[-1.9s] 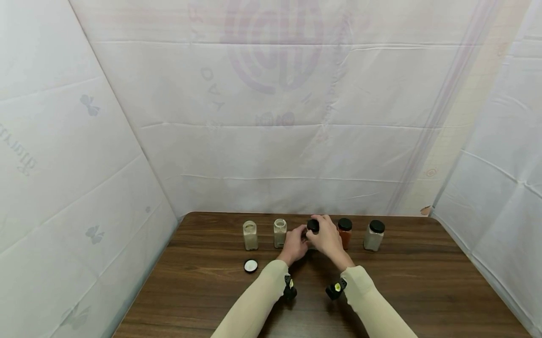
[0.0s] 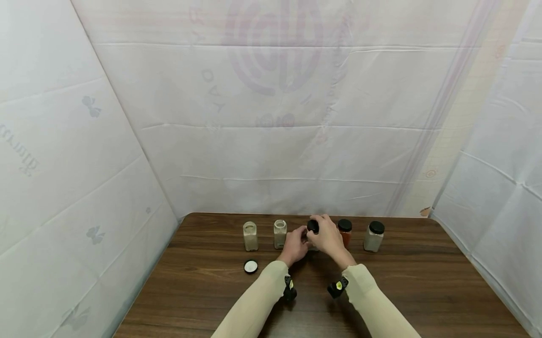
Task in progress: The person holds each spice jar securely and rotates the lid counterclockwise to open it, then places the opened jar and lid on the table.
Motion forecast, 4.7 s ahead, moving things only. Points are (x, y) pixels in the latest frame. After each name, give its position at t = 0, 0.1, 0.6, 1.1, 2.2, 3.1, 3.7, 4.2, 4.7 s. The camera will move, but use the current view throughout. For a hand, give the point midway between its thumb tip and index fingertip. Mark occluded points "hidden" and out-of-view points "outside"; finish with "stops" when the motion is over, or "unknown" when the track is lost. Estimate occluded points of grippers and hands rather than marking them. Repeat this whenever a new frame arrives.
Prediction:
black jar lid with white lining: (313, 225) (313, 225) (314, 224) (314, 224) (317, 221) (320, 223) (322, 225) (323, 227) (323, 230)
right hand: (303, 225) (303, 224) (304, 223) (303, 222) (307, 222) (309, 223) (311, 225) (312, 227) (315, 231)

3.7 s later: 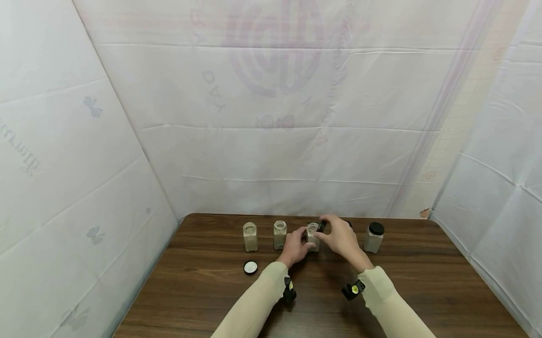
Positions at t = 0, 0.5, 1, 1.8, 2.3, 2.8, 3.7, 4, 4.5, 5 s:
black jar lid with white lining: (322, 226) (322, 228) (323, 231) (321, 248) (317, 257) (313, 266) (309, 271) stops
right hand: (310, 226) (312, 228) (315, 232) (312, 249) (308, 258) (304, 269) (300, 273) (300, 273) (300, 272) (308, 268)

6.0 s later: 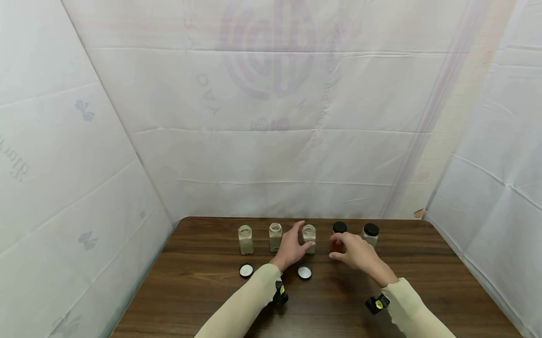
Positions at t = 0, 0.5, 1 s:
left hand: (304, 232) (306, 228) (316, 229)
right hand: (324, 250) (331, 246) (341, 241)

